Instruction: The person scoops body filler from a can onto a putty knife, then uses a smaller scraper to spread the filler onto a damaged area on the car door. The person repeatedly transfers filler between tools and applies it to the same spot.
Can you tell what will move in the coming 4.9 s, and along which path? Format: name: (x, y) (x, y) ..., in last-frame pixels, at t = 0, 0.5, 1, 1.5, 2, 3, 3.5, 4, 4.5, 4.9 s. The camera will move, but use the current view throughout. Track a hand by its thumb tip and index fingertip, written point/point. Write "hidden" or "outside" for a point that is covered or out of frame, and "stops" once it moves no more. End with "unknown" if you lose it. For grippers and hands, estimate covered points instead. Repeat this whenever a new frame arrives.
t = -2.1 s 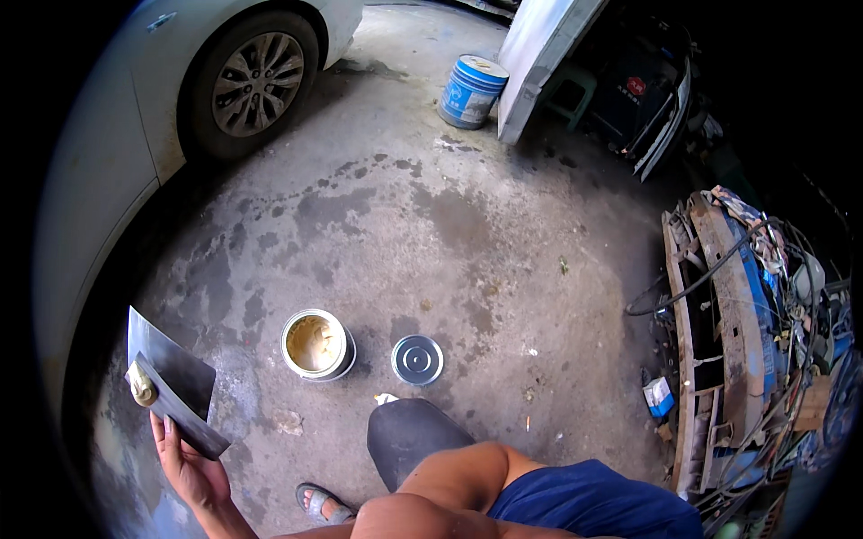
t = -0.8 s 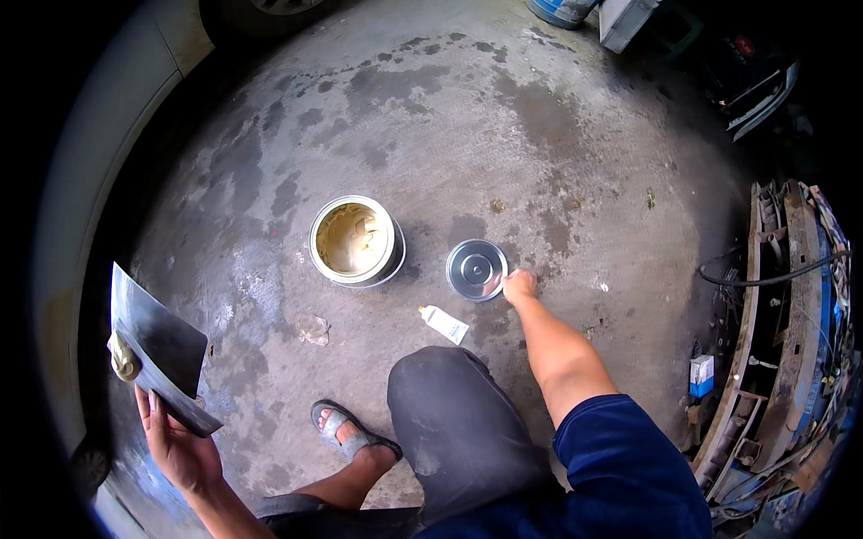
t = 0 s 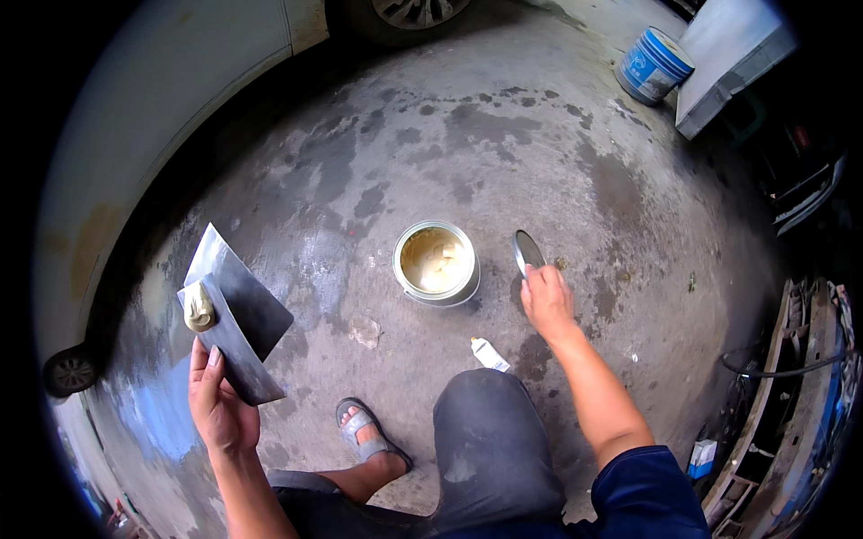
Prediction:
round metal can lid: (529, 253) (432, 257) (418, 254) stops
white hardener tube: (489, 356) (489, 356) (481, 349) (514, 326) (445, 332) (315, 355) (311, 353) (313, 362) (311, 375) (315, 372)
dark rectangular putty scraper: (232, 342) (218, 364) (221, 357) (243, 352) (312, 313) (331, 308) stops
shiny steel putty scraper: (244, 287) (224, 311) (232, 303) (251, 301) (291, 243) (307, 237) (313, 241) (314, 243) stops
left hand: (213, 353)/(211, 317) (201, 376)/(198, 341) (205, 367)/(201, 333) (228, 361)/(226, 328) (297, 319)/(297, 290) (316, 316)/(311, 289) (321, 316)/(313, 289) (322, 322)/(318, 292) stops
right hand: (526, 286)/(528, 272) (438, 304)/(434, 297) (482, 357)/(488, 342) (522, 319)/(530, 307) (444, 295)/(463, 282) (357, 306)/(352, 262) (363, 294)/(348, 286) (360, 294)/(351, 296) (370, 303)/(353, 307) (379, 302)/(362, 312)

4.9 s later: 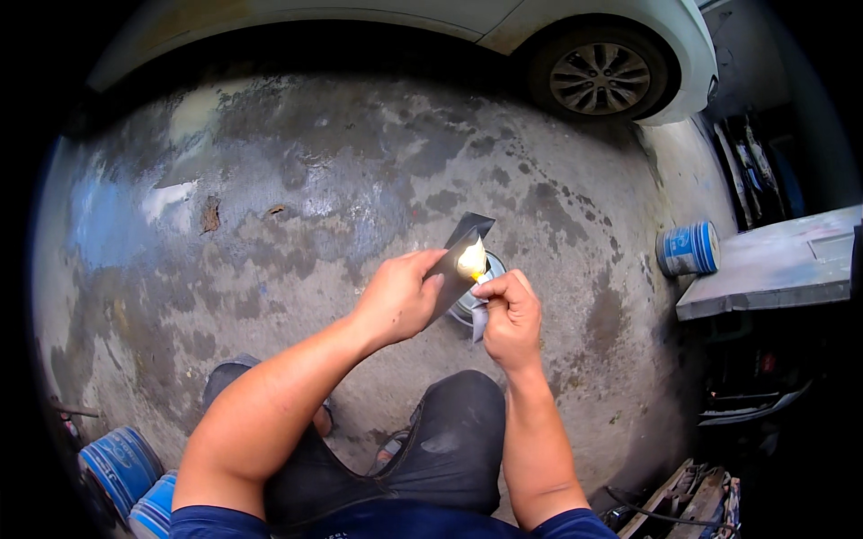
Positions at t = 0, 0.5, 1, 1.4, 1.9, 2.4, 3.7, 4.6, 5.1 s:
white hardener tube: (479, 314) (481, 309) (530, 284) (491, 259) (477, 292) stops
dark rectangular putty scraper: (453, 274) (454, 271) (436, 271) (389, 234) (365, 242) outside hidden hidden hidden
shiny steel putty scraper: (476, 224) (477, 225) (463, 210) (416, 169) (385, 177) (486, 370) hidden hidden hidden
left hand: (438, 278)/(445, 255) (435, 276)/(445, 255) (425, 262)/(433, 246) (380, 228)/(389, 209) (354, 238)/(360, 220) outside/(384, 503) unknown
right hand: (491, 292)/(479, 291) (495, 292)/(480, 289) (537, 273)/(543, 262) (483, 268)/(495, 266) (455, 347)/(465, 350) (486, 511)/(495, 498) unknown

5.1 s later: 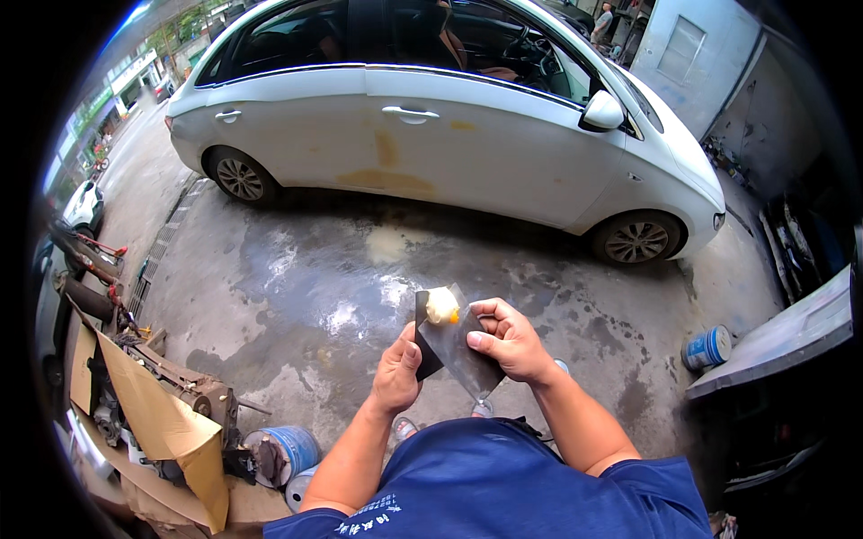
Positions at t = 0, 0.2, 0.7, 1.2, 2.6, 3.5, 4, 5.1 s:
dark rectangular putty scraper: (429, 337) (426, 343) (418, 334) (395, 324) (409, 332) (410, 356) (420, 323) (384, 327)
shiny steel putty scraper: (465, 348) (480, 318) (470, 278) (434, 305) (453, 271) (445, 298) (461, 351) (415, 315)
left hand: (414, 343)/(434, 319) (412, 340)/(436, 327) (386, 335)/(424, 314) (369, 325)/(397, 302) (375, 333)/(413, 312) (364, 337)/(418, 323) (409, 344)/(420, 307) (356, 325)/(384, 305)
right hand: (473, 336)/(469, 312) (492, 314)/(483, 282) (486, 314)/(461, 293) (465, 336)/(431, 319) (474, 308)/(446, 286) (489, 317)/(459, 305) (464, 331)/(456, 302) (451, 340)/(419, 325)

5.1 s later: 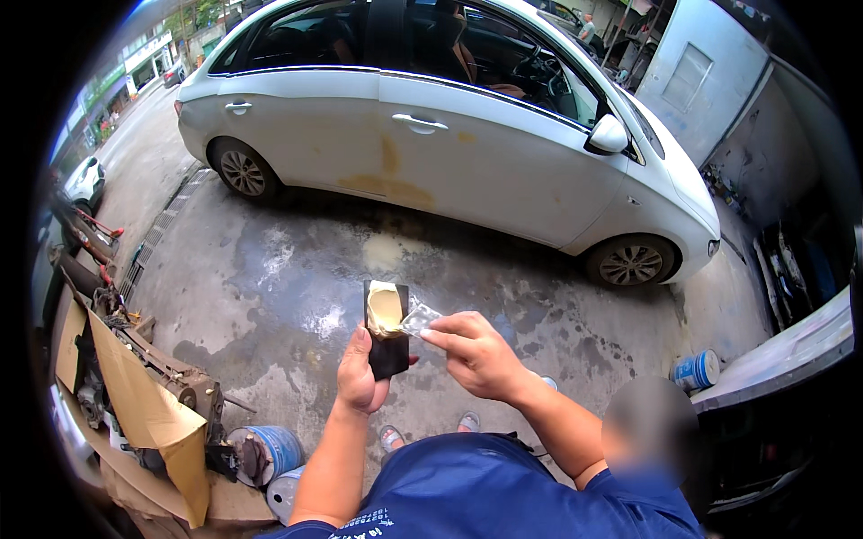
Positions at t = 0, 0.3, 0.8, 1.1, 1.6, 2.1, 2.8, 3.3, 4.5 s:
dark rectangular putty scraper: (387, 330) (404, 365) (406, 363) (406, 362) (391, 318) (407, 350) (401, 342) (382, 322) (398, 355)
shiny steel putty scraper: (421, 319) (433, 309) (457, 344) (444, 332) (428, 292) (426, 295) (471, 304) (474, 330) (445, 321)
left hand: (360, 326)/(387, 308) (359, 344)/(413, 333) (404, 346)/(415, 319) (368, 345)/(417, 338) (377, 326)/(388, 300) (364, 330)/(419, 322) (376, 335)/(411, 321) (358, 325)/(373, 298) (361, 336)/(407, 328)
right hand: (454, 346)/(425, 329) (474, 328)/(446, 315) (465, 326)/(453, 294) (466, 347)/(436, 335) (451, 333)/(427, 310) (469, 321)/(438, 308) (487, 329)/(471, 298) (486, 325)/(474, 293) (474, 343)/(458, 316)

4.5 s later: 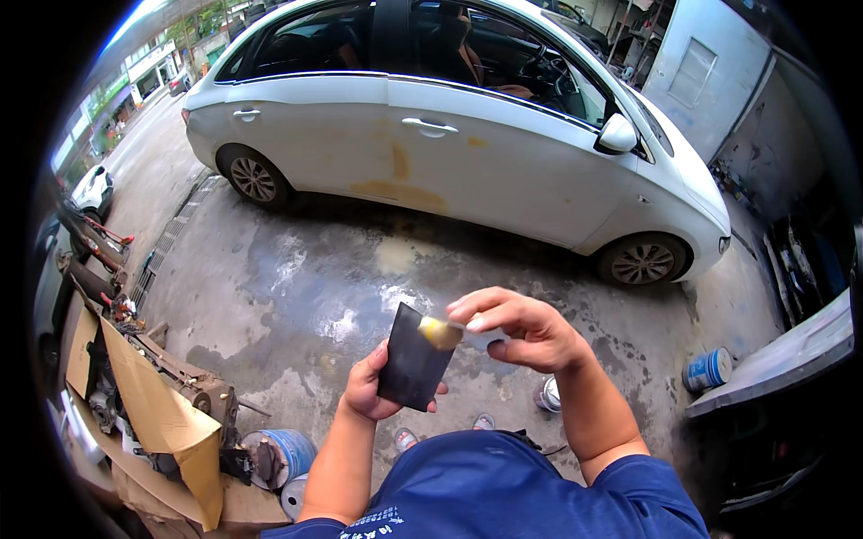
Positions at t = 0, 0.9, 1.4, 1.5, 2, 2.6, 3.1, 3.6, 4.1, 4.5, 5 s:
dark rectangular putty scraper: (418, 358) (412, 328) (414, 327) (427, 319) (425, 368) (402, 314) (410, 365) (397, 335) (346, 356) (315, 307) (319, 256)
shiny steel putty scraper: (465, 325) (450, 309) (501, 337) (469, 364) (463, 346) (413, 301) (436, 313) (427, 351) (359, 306) (328, 270) (316, 208)
left hand: (381, 340)/(427, 332) (377, 325)/(411, 305) (381, 327)/(423, 302) (400, 331)/(431, 300) (386, 350)/(440, 343) (386, 335)/(395, 303) (365, 346)/(419, 334) (384, 353)/(395, 314) (308, 345)/(353, 333) (302, 316)/(312, 295) (285, 253)/(325, 238)
right hand: (494, 346)/(478, 320) (480, 343)/(449, 327) (514, 338)/(503, 307) (487, 355)/(476, 327) (487, 358)/(456, 347) (455, 335)/(429, 313) (478, 332)/(448, 323) (431, 334)/(427, 304) (395, 327)/(364, 312) (354, 304)/(330, 286) (355, 219)/(325, 209)

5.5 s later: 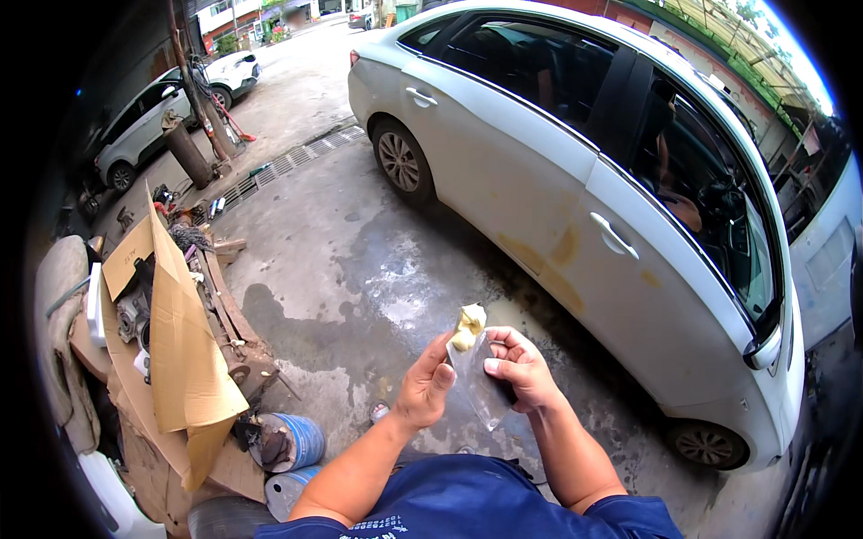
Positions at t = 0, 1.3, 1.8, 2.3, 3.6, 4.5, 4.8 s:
dark rectangular putty scraper: (454, 344) (362, 169) (369, 120) (335, 123) (330, 77) stops
shiny steel putty scraper: (481, 375) (375, 139) (401, 146) (351, 95) (358, 72) (346, 68) (329, 81)
left hand: (443, 365)/(458, 331) (344, 157)/(373, 158) (353, 118)/(375, 117) (323, 118)/(344, 120) (318, 74)/(335, 76) stops
right hand: (490, 363)/(483, 334) (400, 155)/(375, 139) (412, 138)/(408, 133) (360, 99)/(353, 88) (359, 75)/(358, 69) (344, 73)/(345, 68) (333, 78)/(337, 78)

